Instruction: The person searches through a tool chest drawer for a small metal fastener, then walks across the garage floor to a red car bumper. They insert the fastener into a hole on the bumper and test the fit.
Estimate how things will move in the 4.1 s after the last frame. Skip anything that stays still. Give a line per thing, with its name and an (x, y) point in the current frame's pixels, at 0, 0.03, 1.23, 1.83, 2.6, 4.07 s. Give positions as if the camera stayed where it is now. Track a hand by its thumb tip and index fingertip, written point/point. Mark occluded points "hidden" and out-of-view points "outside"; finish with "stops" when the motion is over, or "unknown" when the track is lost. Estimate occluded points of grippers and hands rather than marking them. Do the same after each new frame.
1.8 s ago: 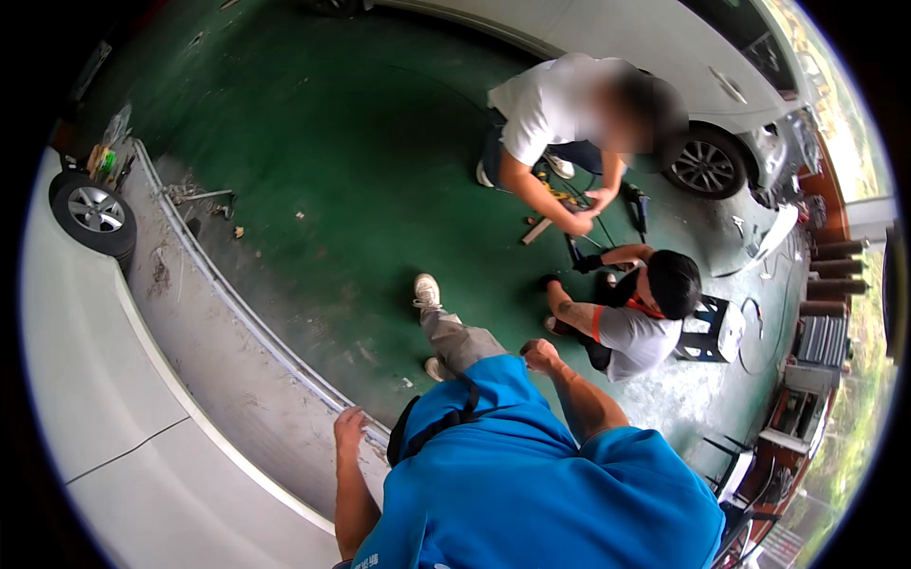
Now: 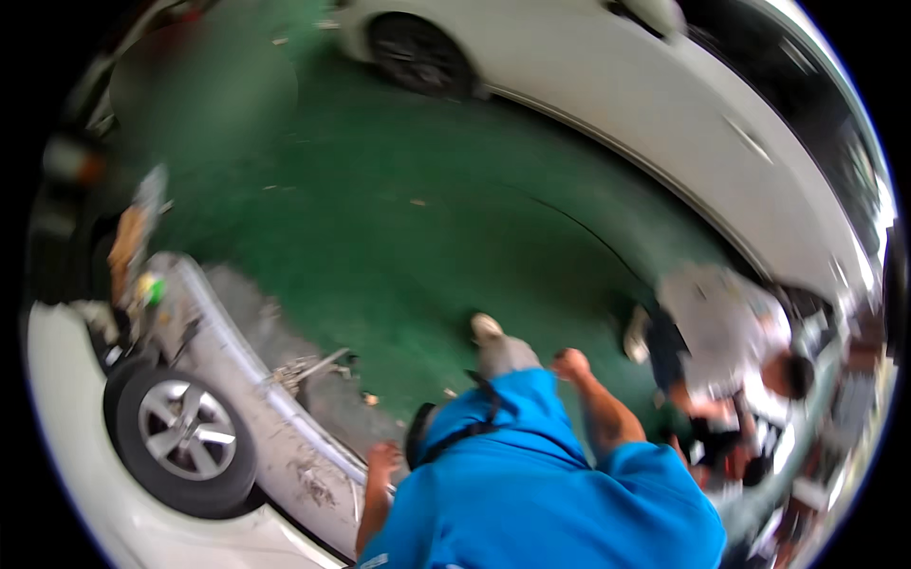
left hand: (388, 449)/(395, 443) (386, 446)/(393, 440) (235, 235)/(237, 238) (225, 194)/(227, 195) (147, 94)/(147, 93) (152, 118)/(152, 118)
right hand: (556, 365)/(557, 367) (553, 350)/(553, 350) (351, 152)/(353, 153) (238, 97)/(240, 95) (235, 92)/(238, 92) (188, 53)/(190, 53)

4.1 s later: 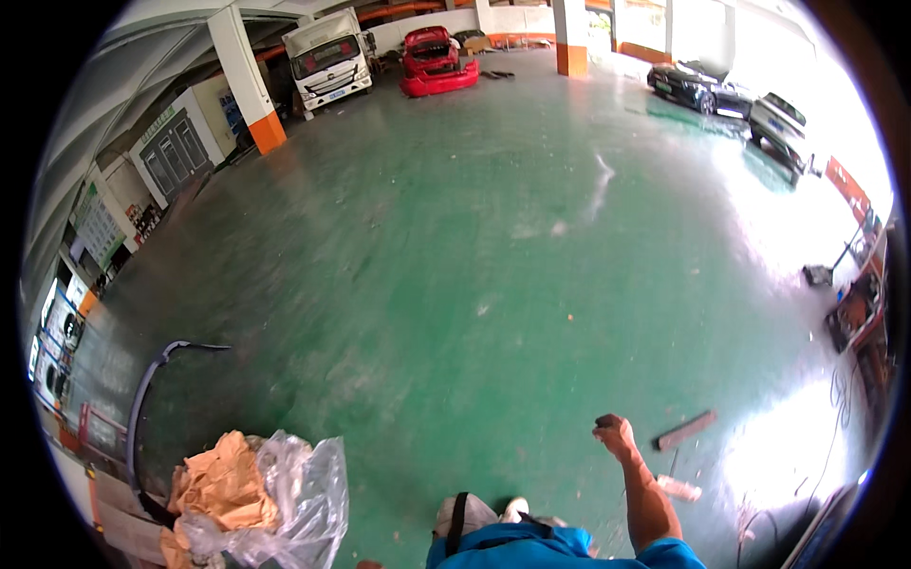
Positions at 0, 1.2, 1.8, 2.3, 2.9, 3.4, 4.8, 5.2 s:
small dark hole saw bit with pilot drill: (604, 421) hidden hidden hidden (454, 64) (454, 62) (450, 54) (450, 56)
left hand: outside (414, 236)/(417, 241) (414, 161)/(414, 164) (423, 142)/(422, 145) (429, 114)/(428, 116) (452, 62)/(453, 62) stops
right hand: (589, 434)/(591, 429) (535, 222)/(537, 223) (507, 182)/(508, 183) (493, 149)/(494, 150) (456, 63)/(455, 64) (455, 62)/(454, 63) (451, 54)/(451, 55) (450, 55)/(450, 56)

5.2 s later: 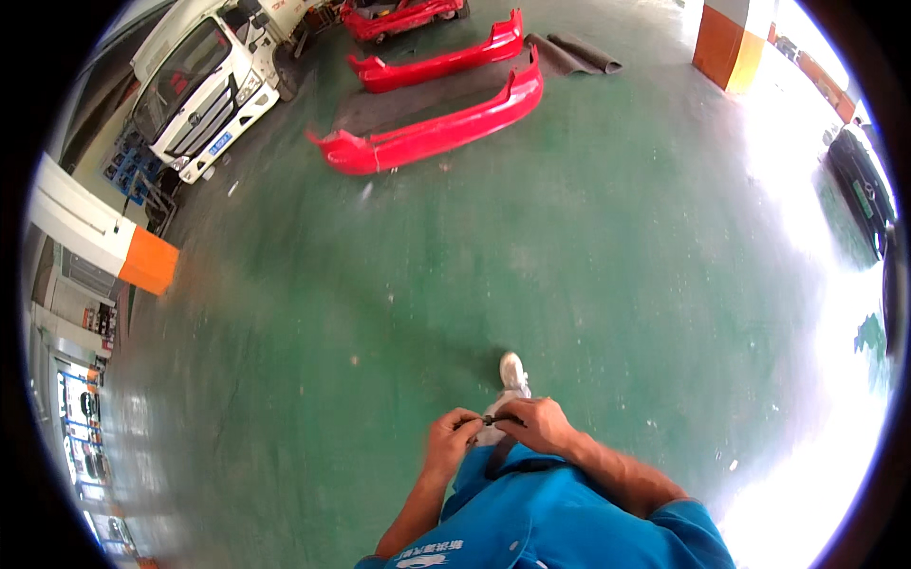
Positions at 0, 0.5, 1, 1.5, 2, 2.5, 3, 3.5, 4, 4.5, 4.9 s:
small dark hole saw bit with pilot drill: (495, 418) (510, 191) (487, 83) (502, 64) (524, 74) (537, 114) (531, 110) (529, 109) (529, 108) (531, 107) (525, 103)
small silver hole saw bit: (483, 421) (497, 191) (477, 89) hidden hidden hidden hidden hidden hidden hidden hidden
left hand: (476, 423)/(479, 425) (497, 190)/(497, 194) (474, 87)/(475, 90) (495, 62)/(495, 65) (498, 75)/(497, 79) (528, 119)/(528, 122) (506, 99)/(500, 96) (502, 104)/(495, 101) (502, 104)/(496, 101) (504, 97)/(501, 95) (518, 106)/(519, 108)
right hand: (502, 425)/(501, 417) (515, 193)/(515, 191) (490, 82)/(489, 86) (506, 63)/(507, 67) (526, 72)/(527, 78) (538, 114)/(539, 117) (533, 111)/(532, 113) (531, 110)/(531, 111) (530, 109)/(530, 110) (531, 109)/(531, 109) (522, 104)/(521, 105)

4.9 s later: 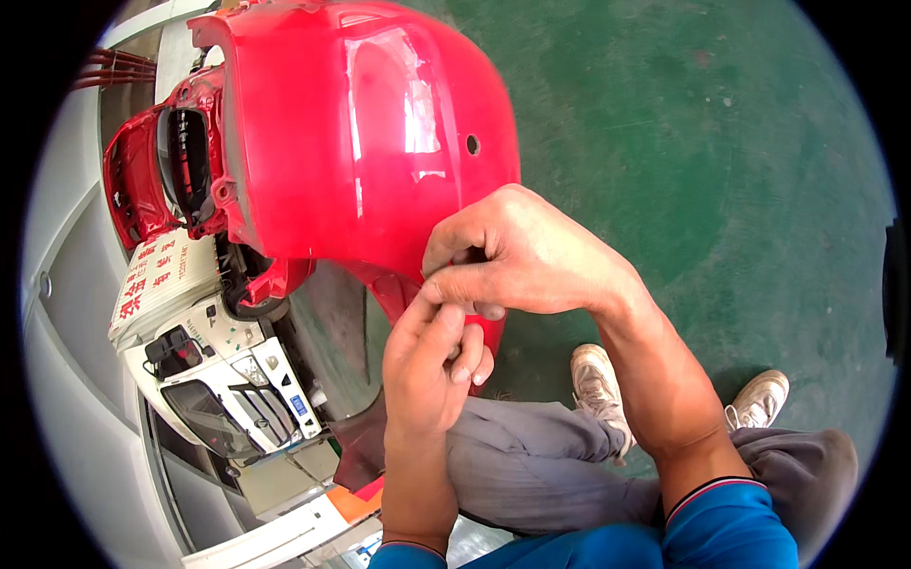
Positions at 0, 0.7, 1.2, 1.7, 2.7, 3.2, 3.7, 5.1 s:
small dark hole saw bit with pilot drill: (438, 192) (348, 290) (342, 335) hidden hidden hidden hidden hidden
small silver hole saw bit: hidden (409, 297) (503, 140) (488, 143) (480, 145) stops
left hand: (443, 304)/(463, 277) (339, 300)/(356, 258) (312, 307)/(326, 276) (390, 286)/(358, 266) (393, 278)/(374, 263) (397, 279)/(373, 262) (396, 279)/(368, 262) (395, 277)/(378, 259)
right hand: (444, 284)/(446, 267) (435, 307)/(425, 282) (521, 141)/(515, 132) (505, 143)/(504, 131) (497, 144)/(495, 134) (496, 142)/(493, 131) (500, 149)/(493, 129) (493, 146)/(486, 139)

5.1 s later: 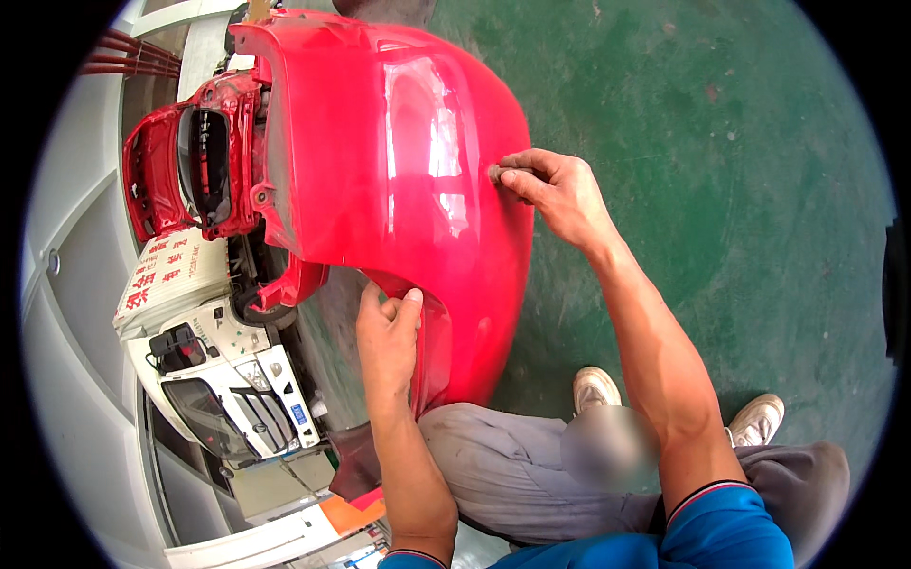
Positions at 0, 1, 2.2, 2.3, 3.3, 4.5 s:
small silver hole saw bit: (500, 175) (564, 158) (571, 204) (571, 205) (550, 233) (556, 214)
left hand: (414, 290)/(399, 273) (391, 311)/(376, 295) (447, 323)/(438, 299) (447, 323)/(438, 299) (452, 323)/(445, 298) (507, 349)/(502, 322)
right hand: (511, 175)/(505, 168) (584, 148)/(567, 150) (596, 189)/(569, 185) (596, 190)/(569, 185) (574, 225)/(558, 209) (578, 211)/(562, 192)

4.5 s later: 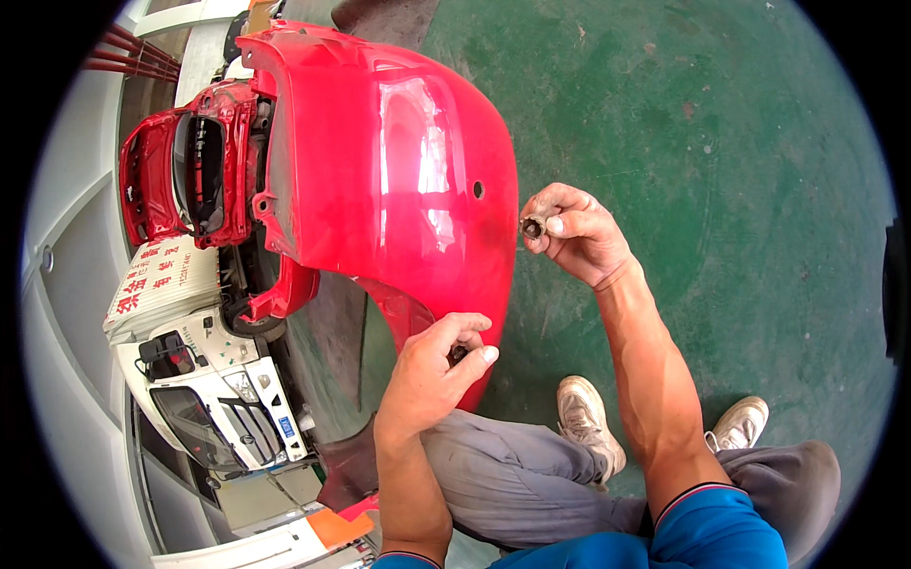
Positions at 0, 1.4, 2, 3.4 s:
small silver hole saw bit: (534, 226) (570, 178) (628, 304) hidden
left hand: (489, 352)/(484, 327) (562, 423)/(592, 397) (596, 525)/(592, 523) unknown
right hand: (554, 223)/(540, 206) (581, 182)/(567, 173) (638, 301)/(627, 284) unknown

